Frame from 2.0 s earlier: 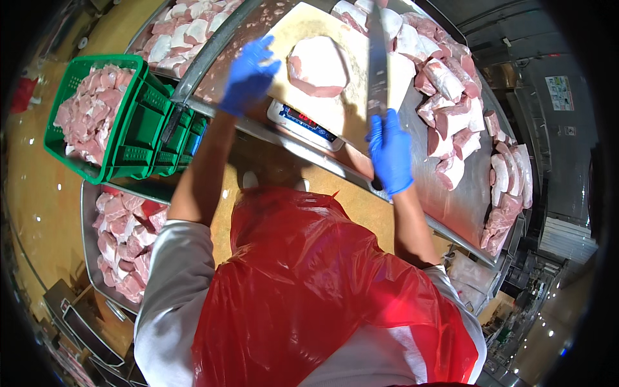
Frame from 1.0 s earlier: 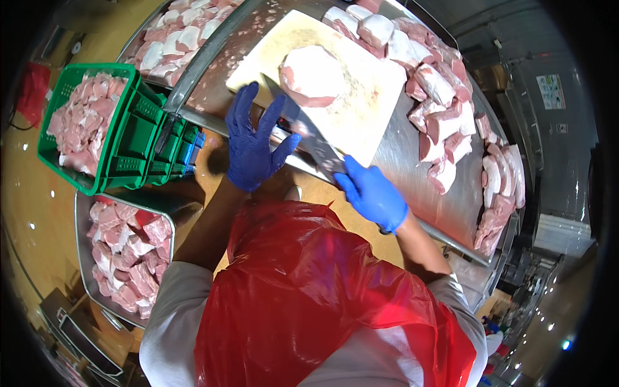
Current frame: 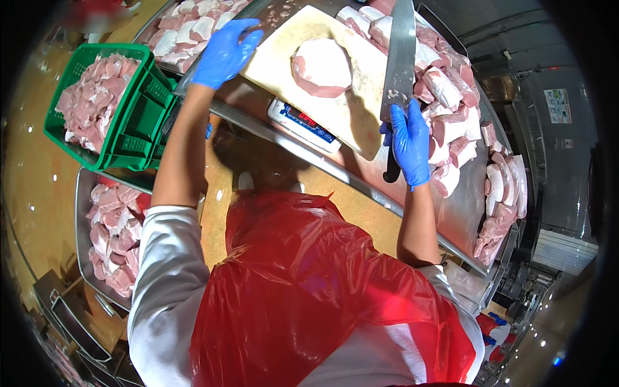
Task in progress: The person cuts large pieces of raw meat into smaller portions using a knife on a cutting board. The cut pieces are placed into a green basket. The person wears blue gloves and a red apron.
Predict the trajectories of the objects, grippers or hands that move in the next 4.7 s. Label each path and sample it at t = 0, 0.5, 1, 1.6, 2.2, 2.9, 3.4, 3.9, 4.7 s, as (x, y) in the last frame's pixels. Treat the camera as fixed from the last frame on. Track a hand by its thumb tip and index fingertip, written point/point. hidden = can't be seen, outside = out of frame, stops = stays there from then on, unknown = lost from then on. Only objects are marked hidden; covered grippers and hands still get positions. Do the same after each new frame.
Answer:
large black-handled knife: (399, 82) (396, 115) (400, 87) (401, 133) (346, 89) (328, 140) (323, 71) (335, 135) (330, 115)
round fat-capped pork piece: (322, 68) (324, 68) (336, 74) (332, 69) stops
small pork scrap: hidden hidden hidden hidden hidden hidden hidden (292, 50) (267, 82)
left hand: (255, 35)/(252, 21) (311, 43)/(307, 36) (346, 83)/(355, 53) (294, 58)/(295, 38) (307, 112)/(314, 88) (217, 103)/(221, 92) (283, 66)/(282, 53) (247, 76)/(246, 65) (284, 83)/(274, 72)
right hand: (393, 108)/(391, 112) (388, 142)/(384, 143) (386, 114)/(383, 115) (393, 156)/(390, 156) (343, 114)/(349, 113) (339, 172)/(343, 164) (325, 101)/(334, 96) (346, 163)/(350, 156) (336, 145)/(333, 144)

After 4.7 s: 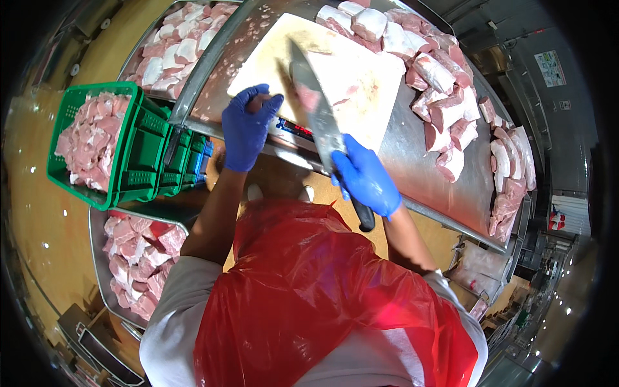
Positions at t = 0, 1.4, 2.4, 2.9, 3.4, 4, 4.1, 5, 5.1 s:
large black-handled knife: (324, 126) (387, 101) (436, 176) (416, 226) (430, 233) (426, 193) (422, 188) (312, 103) (322, 128)
long fat-capped pork loin piece: (452, 109) (452, 109) (452, 109) (452, 109) (440, 114) (401, 85) (370, 82) (333, 91) (333, 91)
left hand: (274, 100)/(262, 91) (96, 191)/(87, 193) (195, 78)/(195, 72) (434, 119)/(433, 98) (434, 118)/(427, 100) (377, 88)/(376, 75) (352, 88)/(346, 77) (301, 114)/(299, 110) (299, 115)/(297, 112)
right hand: (334, 155)/(331, 154) (384, 105)/(377, 98) (424, 189)/(417, 182) (407, 234)/(402, 230) (420, 237)/(417, 232) (417, 205)/(412, 200) (415, 199)/(410, 194) (331, 146)/(334, 136) (340, 162)/(341, 152)

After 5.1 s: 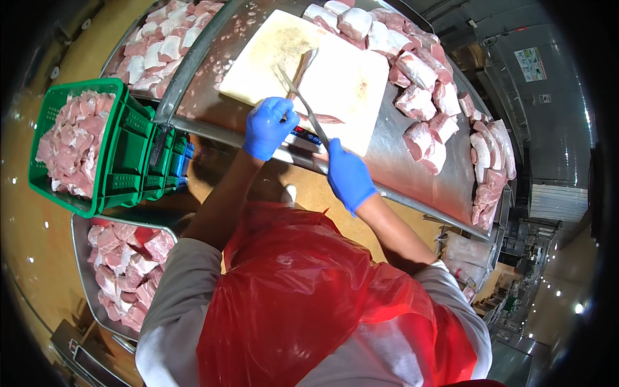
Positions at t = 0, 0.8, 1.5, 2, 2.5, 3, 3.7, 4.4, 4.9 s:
large black-handled knife: (314, 124) (324, 144) (432, 112) (347, 121) (317, 117) (355, 123) (327, 135) (389, 140) (397, 127)
long fat-capped pork loin piece: (327, 88) (327, 88) (338, 75) (319, 77) stops
fat-edged pork slice: hidden hidden hidden hidden (288, 91) (290, 90) (283, 97) (72, 136) hidden
left hand: (293, 111)/(291, 108) (229, 103)/(219, 103) (343, 106)/(323, 66) (296, 98)/(286, 80) (295, 104)/(282, 101) (284, 91)/(264, 75) (273, 97)/(265, 101) (58, 147)/(49, 152) (334, 91)/(327, 46)
right hand: (333, 157)/(333, 148) (351, 181)/(351, 172) (412, 132)/(413, 121) (354, 149)/(359, 142) (332, 140)/(339, 134) (363, 162)/(372, 151) (350, 168)/(351, 159) (386, 163)/(391, 162) (389, 156)/(392, 156)

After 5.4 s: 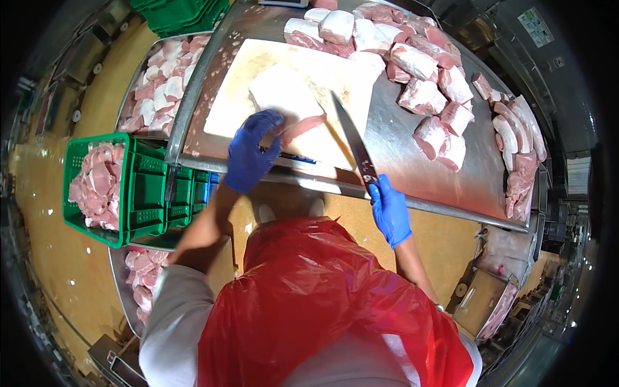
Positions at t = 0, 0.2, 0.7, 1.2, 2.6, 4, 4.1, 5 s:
large black-handled knife: (361, 157) (315, 134) (339, 140) (304, 126) (383, 134) (347, 142) (349, 152) (336, 145)
long fat-capped pork loin piece: (287, 101) (287, 101) (287, 101) (287, 101) (315, 100) (321, 103) stops
pink pork slice: hidden hidden hidden hidden hidden (300, 120) (300, 126) (279, 141)
left hand: (280, 139)/(281, 127) (285, 135)/(282, 131) (285, 145)/(283, 147) (291, 141)/(284, 137) (303, 118)/(332, 85) (311, 142)/(308, 140) (306, 144)/(301, 142) (267, 145)/(260, 140)
right hand: (371, 185)/(376, 183) (339, 161)/(345, 157) (368, 153)/(361, 144) (335, 145)/(336, 136) (385, 161)/(390, 160) (371, 179)/(374, 174) (374, 182)/(378, 178) (354, 187)/(358, 179)

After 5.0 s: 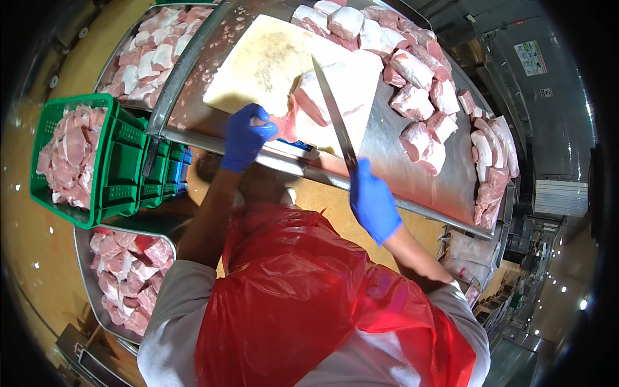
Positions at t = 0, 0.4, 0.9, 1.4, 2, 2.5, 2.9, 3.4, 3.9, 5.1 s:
large black-handled knife: (342, 135) (314, 89) (346, 162) (304, 93) (390, 160) (386, 83) (371, 103) (373, 115) (296, 83) (288, 112)
long fat-capped pork loin piece: (332, 93) (332, 93) (332, 93) (332, 93) (332, 93) (332, 93) (322, 93) (315, 87) (300, 79) (300, 79)
pink pork slice: (283, 123) (294, 111) (281, 99) (292, 105) (52, 129) hidden hidden hidden hidden hidden
left hand: (270, 126)/(264, 120) (292, 123)/(290, 120) (264, 94)/(260, 83) (292, 111)/(290, 101) (60, 126)/(49, 124) (309, 122)/(295, 84) (278, 78)/(292, 60) (303, 108)/(323, 82) (263, 104)/(264, 94) (268, 103)/(258, 99)
right hand: (355, 178)/(361, 171) (321, 123)/(329, 115) (366, 197)/(371, 191) (322, 139)/(325, 130) (383, 189)/(389, 191) (383, 82)/(374, 75) (364, 110)/(358, 103) (366, 133)/(361, 133) (303, 116)/(311, 114) (309, 140)/(311, 132)

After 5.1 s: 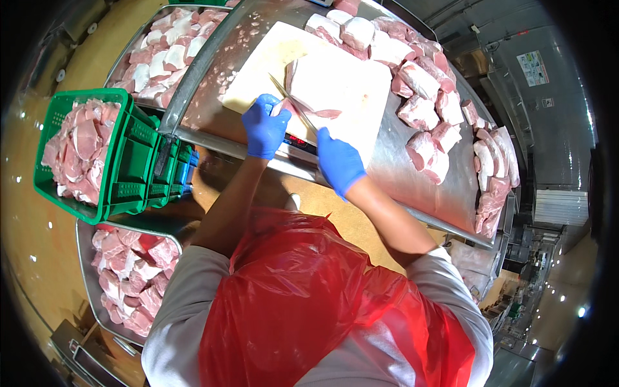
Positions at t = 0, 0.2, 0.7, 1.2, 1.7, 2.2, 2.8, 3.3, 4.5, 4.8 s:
large black-handled knife: (305, 119) (348, 162) (382, 108) (363, 138) (287, 84) (358, 123) (296, 105) (368, 119) (318, 134) (352, 136)
long fat-capped pork loin piece: (318, 87) (318, 87) (320, 85) (305, 83) stops
thin pork trimming: (281, 107) (208, 100) hidden hidden hidden hidden hidden hidden hidden hidden
small pork scrap: hidden hidden hidden hidden hidden (298, 109) (294, 111) (61, 158) hidden hidden
left hand: (286, 109)/(276, 104) (196, 107)/(192, 108) (326, 105)/(319, 74) (291, 115)/(300, 86) (250, 139)/(253, 129) (246, 145)/(248, 132) (295, 128)/(297, 117) (65, 149)/(60, 152) (245, 119)/(245, 108) (288, 110)/(267, 93)
right hand: (324, 147)/(326, 139) (371, 190)/(375, 181) (376, 137)/(380, 132) (365, 165)/(371, 164) (310, 103)/(317, 96) (387, 134)/(390, 129) (322, 119)/(322, 112) (374, 147)/(380, 144) (336, 159)/(340, 150) (369, 170)/(376, 161)

